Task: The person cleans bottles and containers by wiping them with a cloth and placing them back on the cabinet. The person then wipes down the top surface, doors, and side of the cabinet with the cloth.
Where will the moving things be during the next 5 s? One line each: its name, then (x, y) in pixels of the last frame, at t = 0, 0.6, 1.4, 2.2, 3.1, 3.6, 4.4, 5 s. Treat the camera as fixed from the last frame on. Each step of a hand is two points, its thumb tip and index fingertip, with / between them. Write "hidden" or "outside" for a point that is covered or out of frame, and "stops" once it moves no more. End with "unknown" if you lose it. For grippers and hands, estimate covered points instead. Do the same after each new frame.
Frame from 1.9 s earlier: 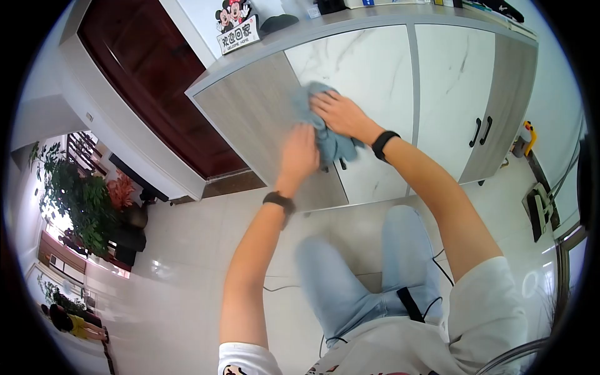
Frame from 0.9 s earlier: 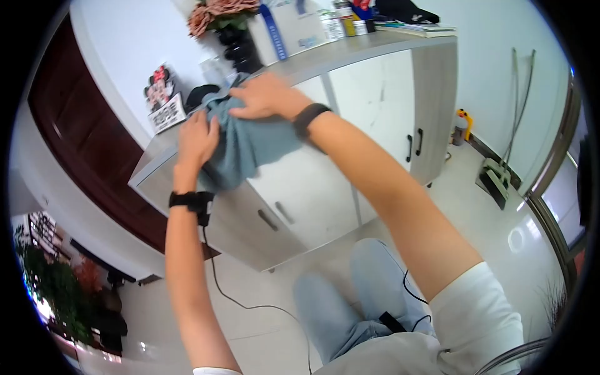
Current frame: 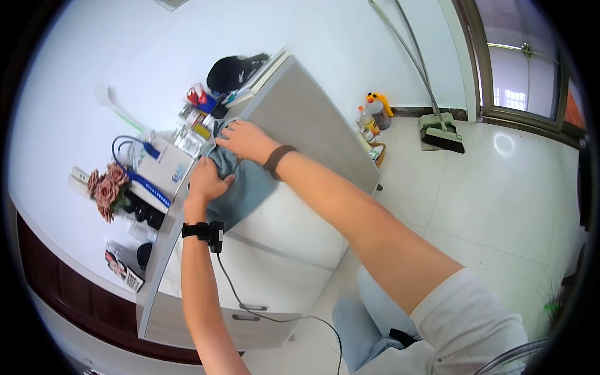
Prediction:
blue-gray cleaning cloth: (239, 178) (250, 143) (290, 115) (295, 165) (155, 283) (139, 316) stops
left hand: (232, 178)/(212, 164) (254, 137)/(234, 113) (300, 126)/(291, 109) (299, 181)/(294, 167) (161, 293)/(149, 285) (139, 316)/(134, 313) stops
right hand: (235, 155)/(220, 141) (257, 136)/(249, 118) (292, 102)/(298, 84) (306, 159)/(291, 145) (164, 282)/(150, 275) (147, 323)/(138, 313) (137, 313)/(136, 310) (138, 311)/(137, 308)

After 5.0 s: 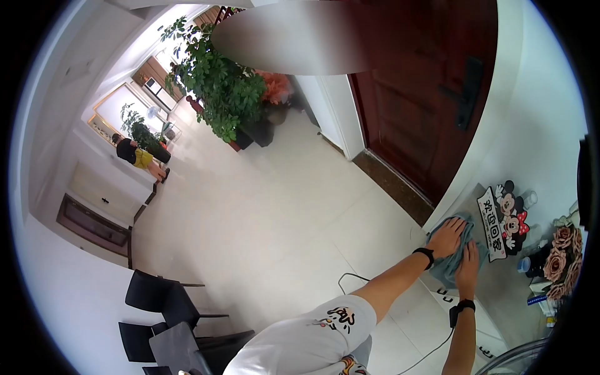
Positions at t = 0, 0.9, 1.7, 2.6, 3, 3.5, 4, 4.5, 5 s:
blue-gray cleaning cloth: (457, 251) (456, 249) (461, 245) (463, 244) (454, 253) (449, 262) (440, 257) (374, 210) (303, 165)
left hand: (459, 239)/(464, 222) (457, 240)/(463, 221) (459, 241)/(465, 221) (457, 243)/(465, 226) (436, 242)/(440, 237) (427, 253)/(430, 245) (418, 242)/(414, 238) (340, 184)/(341, 181) (272, 144)/(272, 143)
right hand: (464, 259)/(466, 247) (467, 259)/(467, 246) (465, 261)/(467, 248) (466, 260)/(471, 250) (466, 259)/(469, 252) (462, 263)/(473, 249) (464, 261)/(469, 253) (398, 231)/(405, 230) (355, 180)/(355, 174)

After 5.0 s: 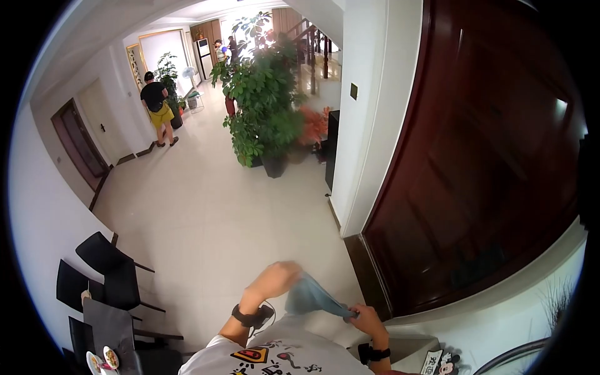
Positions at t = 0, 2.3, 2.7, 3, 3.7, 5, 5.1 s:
blue-gray cleaning cloth: (314, 297) hidden hidden (391, 73) (384, 96) (376, 140) (377, 134)

